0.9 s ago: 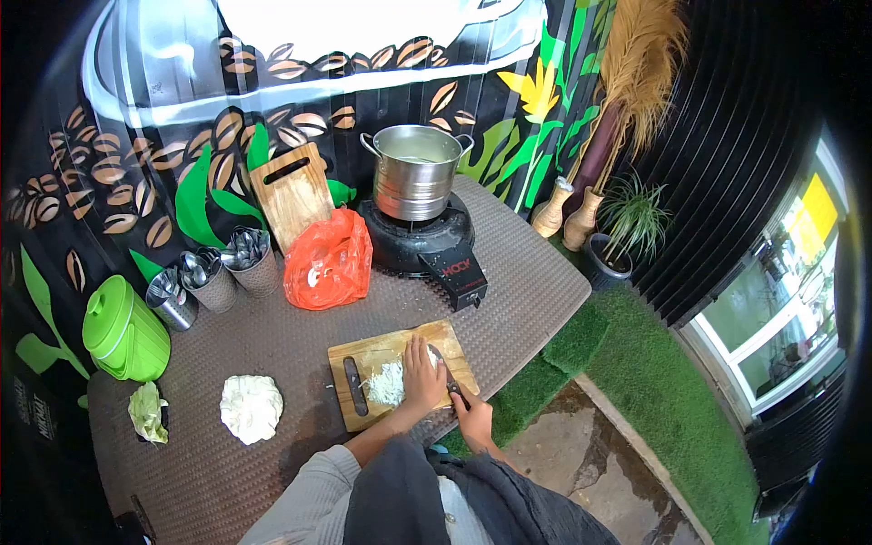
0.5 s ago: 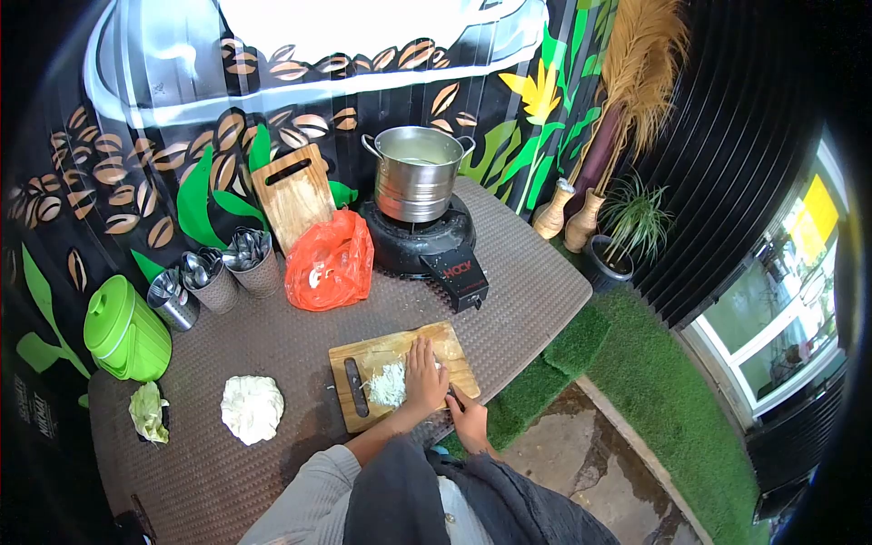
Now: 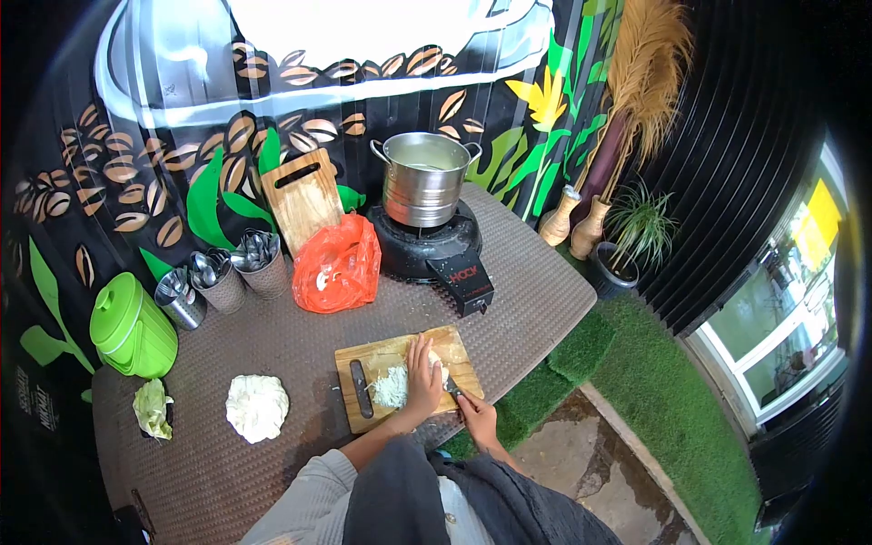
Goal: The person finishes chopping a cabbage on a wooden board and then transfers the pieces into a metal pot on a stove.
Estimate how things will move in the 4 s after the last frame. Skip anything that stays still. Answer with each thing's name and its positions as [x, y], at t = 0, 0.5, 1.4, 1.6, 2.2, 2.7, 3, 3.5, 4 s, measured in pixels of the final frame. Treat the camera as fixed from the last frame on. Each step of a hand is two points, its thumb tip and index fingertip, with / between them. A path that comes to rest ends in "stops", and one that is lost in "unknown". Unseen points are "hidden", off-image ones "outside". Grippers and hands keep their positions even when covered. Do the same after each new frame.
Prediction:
kitchen knife with dark handle: [451, 386] [453, 384] [467, 351] [470, 331] [466, 208] [461, 153] [452, 152] [471, 160] [445, 332]
handful of chopped cabbage: [437, 365] [438, 366] [445, 325] [446, 307] [438, 191] [444, 143] [447, 164] [447, 164] hidden
left hand: [438, 363]/[430, 339] [420, 352]/[429, 350] [414, 313]/[428, 306] [412, 296]/[430, 286] [402, 180]/[421, 174] [421, 118]/[428, 137] [433, 122]/[435, 136] [433, 137]/[438, 133] [404, 305]/[404, 294]
right hand: [460, 397]/[458, 389] [462, 395]/[461, 387] [474, 362]/[477, 352] [479, 341]/[480, 331] [477, 215]/[477, 212] [466, 158]/[469, 151] [467, 168]/[466, 156] [488, 176]/[485, 171] [473, 340]/[467, 331]

